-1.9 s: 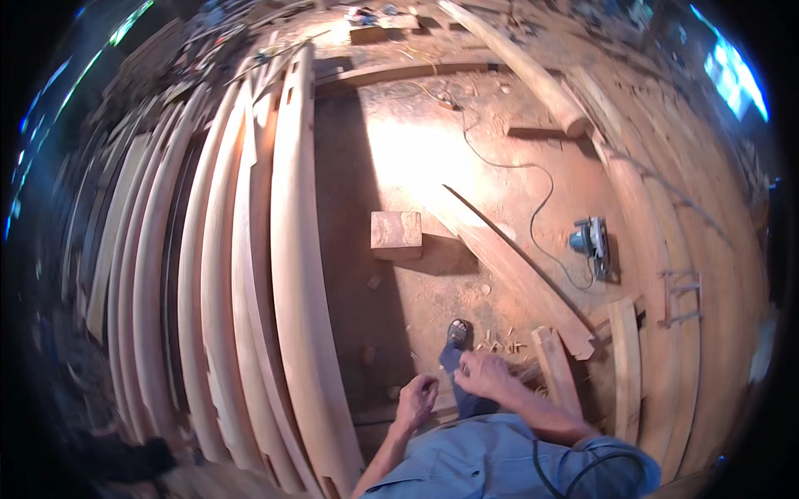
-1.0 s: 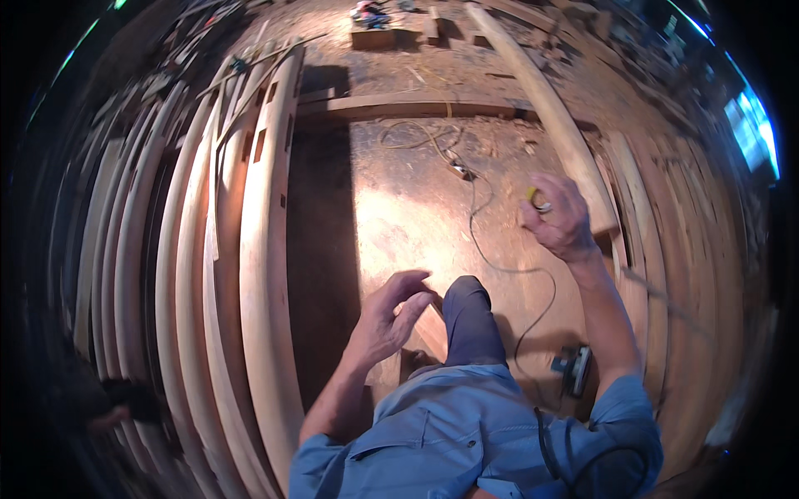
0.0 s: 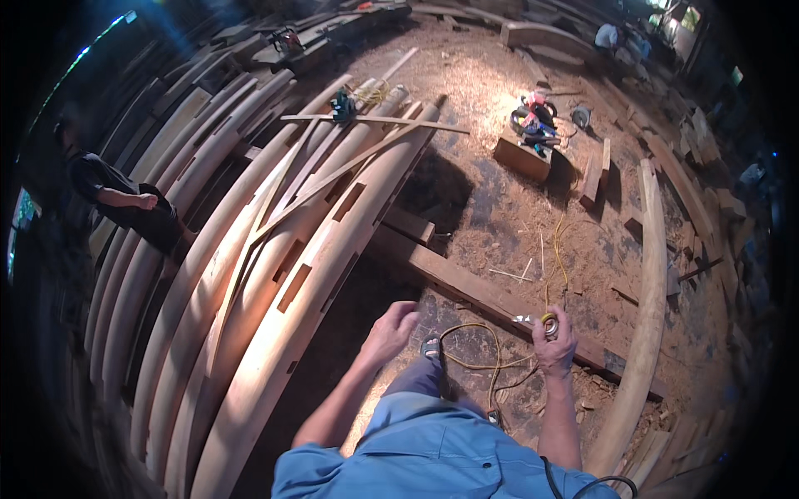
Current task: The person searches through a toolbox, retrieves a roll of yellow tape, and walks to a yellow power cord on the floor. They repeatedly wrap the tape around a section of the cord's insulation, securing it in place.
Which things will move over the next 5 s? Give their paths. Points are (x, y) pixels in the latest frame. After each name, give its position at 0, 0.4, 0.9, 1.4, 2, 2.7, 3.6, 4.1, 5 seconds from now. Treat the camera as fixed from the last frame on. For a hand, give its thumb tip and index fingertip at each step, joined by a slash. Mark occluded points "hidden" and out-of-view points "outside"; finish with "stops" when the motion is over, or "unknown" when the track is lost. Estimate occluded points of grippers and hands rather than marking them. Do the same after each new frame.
roll of yellow tape: (551, 326) (581, 218) (546, 105) (527, 54) (473, 23) (417, 28) (404, 29) (387, 19) (392, 52)
yellow power cord of the planer: (372, 95) (372, 95) (372, 95) (372, 95) (372, 95) (377, 100) (385, 87) (392, 63) (396, 85)
left hand: (419, 324)/(415, 314) (441, 255)/(437, 259) (445, 216)/(446, 223) (445, 134)/(448, 136) (433, 127)/(439, 127) (366, 109)/(357, 113) (377, 91)/(379, 93) (387, 66)/(388, 70) (397, 82)/(397, 86)
right hand: (538, 326)/(553, 311) (574, 216)/(583, 205) (542, 107)/(545, 100) (526, 55)/(528, 52) (470, 25)/(469, 22) (417, 31)/(414, 31) (404, 31)/(400, 32) (388, 21)/(382, 22) (394, 53)/(389, 55)

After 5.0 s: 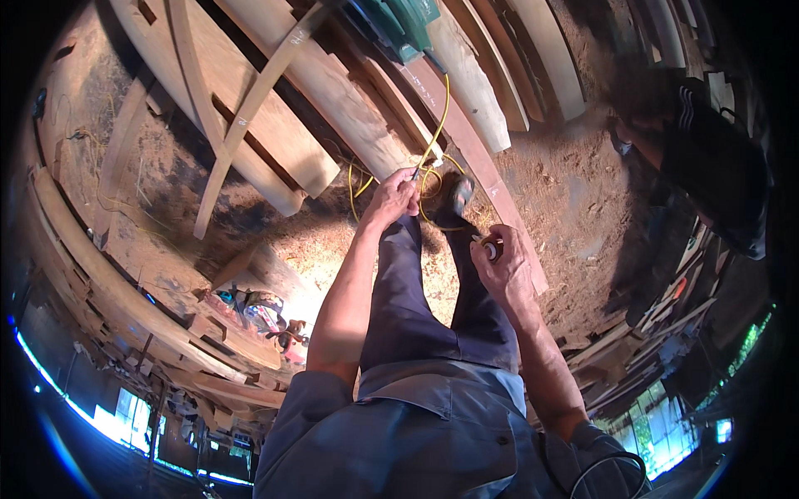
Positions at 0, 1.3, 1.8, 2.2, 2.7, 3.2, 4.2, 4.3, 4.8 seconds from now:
roll of yellow tape: (492, 248) (470, 197) (459, 185) (461, 183) (478, 195) (451, 201) (452, 204) (451, 204) (435, 189)
yellow power cord of the planer: (417, 172) (444, 179) (448, 178) (455, 172) (450, 174) (454, 175) (449, 175) (448, 175) (439, 170)
left hand: (413, 182)/(416, 173) (442, 186)/(448, 183) (445, 190)/(451, 180) (454, 186)/(456, 177) (457, 185)/(456, 180) (467, 200)/(469, 200) (468, 209)/(463, 204) (467, 209)/(463, 204) (447, 189)/(443, 172)
right hand: (476, 248)/(492, 231) (465, 188)/(472, 186) (452, 172)/(463, 174) (451, 169)/(463, 171) (471, 171)/(471, 187) (480, 187)/(480, 188) (493, 195)/(494, 194) (492, 193)/(493, 191) (509, 180)/(509, 182)

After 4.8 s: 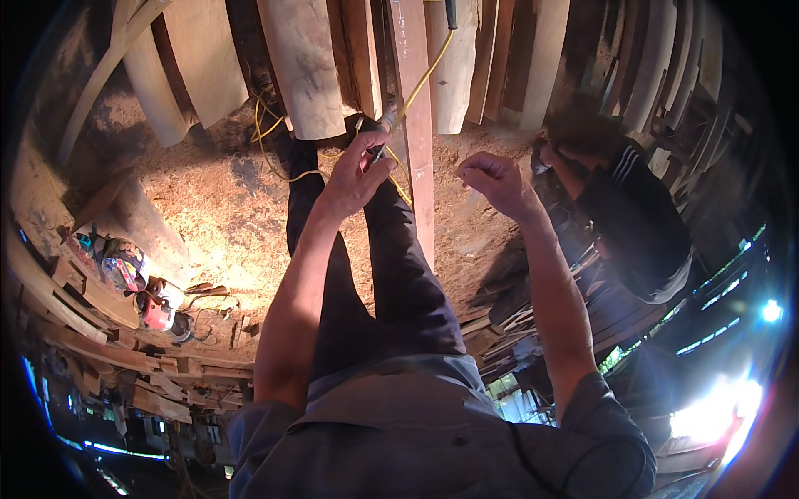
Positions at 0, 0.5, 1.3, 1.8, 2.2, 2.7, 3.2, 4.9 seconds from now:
roll of yellow tape: (373, 156) (394, 179) (386, 177) (379, 154) (373, 136) (391, 146) (379, 126) hidden
yellow power cord of the planer: (388, 135) (406, 150) (401, 147) (400, 158) (411, 159) (417, 155) (407, 153) (421, 158)
left hand: (390, 162)/(389, 139) (391, 159)/(403, 153) (392, 148)/(394, 153) (389, 155)/(396, 163) (401, 160)/(402, 161) (414, 158)/(409, 160) (403, 156)/(403, 154) (413, 171)/(416, 165)
right hand: (465, 173)/(461, 175) (424, 173)/(413, 175) (425, 169)/(417, 171) (401, 151)/(394, 143) (406, 137)/(398, 130) (383, 146)/(399, 141) (379, 128)/(375, 107) (387, 160)/(412, 145)

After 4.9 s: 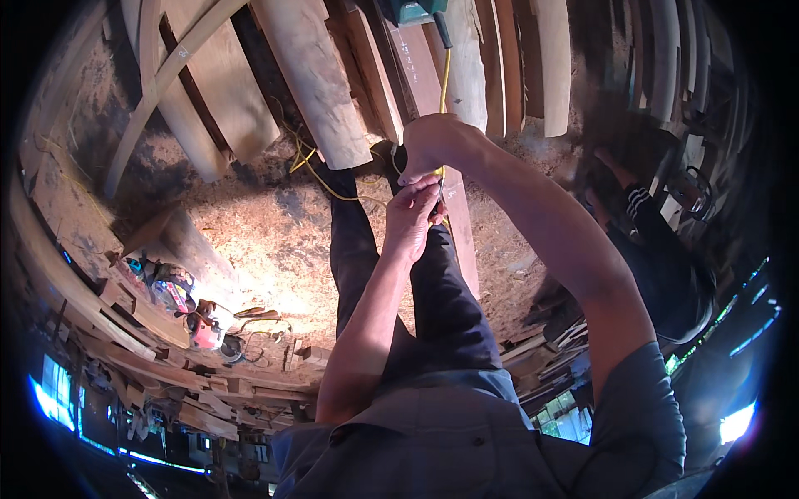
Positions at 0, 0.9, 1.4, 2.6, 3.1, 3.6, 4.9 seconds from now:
roll of yellow tape: hidden (440, 175) (400, 168) (441, 175) (427, 180) (405, 158) (439, 173)
yellow power cord of the planer: (441, 175) (423, 178) (422, 174) (425, 165) (420, 175) stops
left hand: (434, 188)/(438, 182) (414, 188)/(421, 183) (415, 187)/(421, 175) (422, 179)/(425, 177) (413, 186)/(422, 186) (413, 187)/(420, 176) (411, 186)/(419, 184)
right hand: (407, 180)/(430, 163) (445, 177)/(444, 169) (405, 187)/(396, 156) (451, 181)/(453, 170) (428, 187)/(425, 176) (422, 182)/(425, 173) (447, 180)/(448, 172)

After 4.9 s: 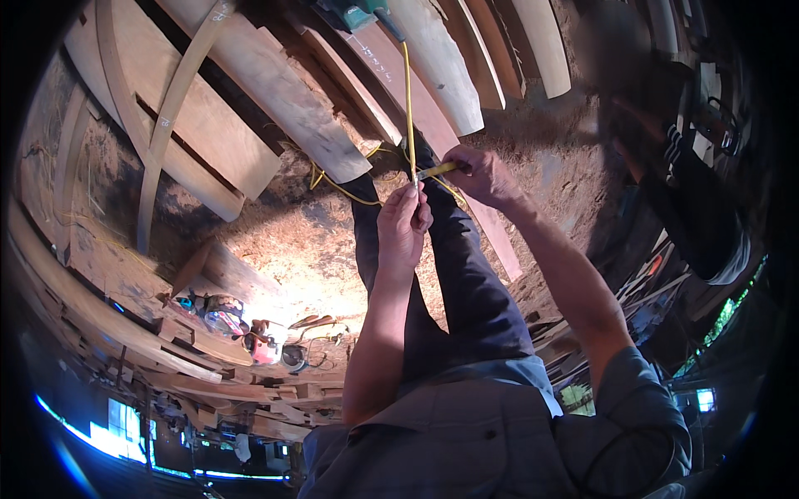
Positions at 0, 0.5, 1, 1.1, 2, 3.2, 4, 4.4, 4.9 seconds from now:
roll of yellow tape: (439, 168) (398, 178) (412, 174) (415, 174) (441, 168) hidden (400, 186) (450, 168) (460, 173)
left hand: (410, 190)/(419, 186) (407, 194)/(418, 178) (422, 188)/(424, 172) (426, 186)/(426, 171) (400, 182)/(413, 185) (427, 177)/(429, 173) (413, 184)/(415, 187) (423, 181)/(424, 174) (421, 177)/(428, 175)
right hand: (449, 174)/(450, 165) (402, 191)/(394, 172) (396, 168)/(413, 150) (411, 166)/(407, 156) (450, 173)/(449, 164) (407, 169)/(408, 150) (411, 185)/(412, 177) (451, 179)/(456, 168) (454, 180)/(464, 170)

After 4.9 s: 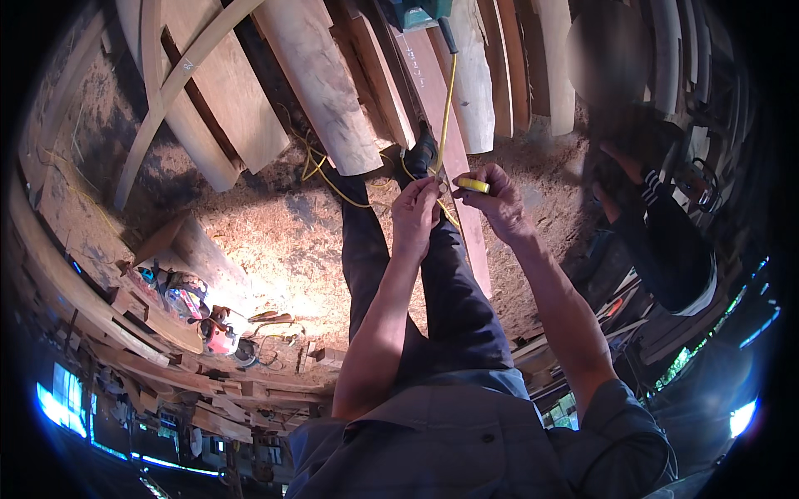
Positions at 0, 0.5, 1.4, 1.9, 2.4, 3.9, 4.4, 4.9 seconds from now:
roll of yellow tape: (472, 185) (468, 172) (452, 182) (447, 182) (440, 185) hidden (443, 156) (471, 172)
yellow power cord of the planer: (437, 173) (438, 173) (436, 178) (433, 178) (438, 184) (465, 178) (449, 180) (445, 177)
left hand: (434, 182)/(439, 181) (437, 176)/(440, 183) (435, 182)/(434, 185) (430, 184)/(432, 190) (427, 189)/(439, 194) (461, 183)/(463, 186) (447, 185)/(450, 186) (446, 182)/(450, 178)
right hand: (465, 190)/(476, 183) (462, 183)/(461, 170) (458, 181)/(453, 184) (453, 187)/(454, 193) (444, 189)/(439, 191) (429, 157)/(428, 152) (445, 160)/(447, 147) (478, 178)/(479, 168)

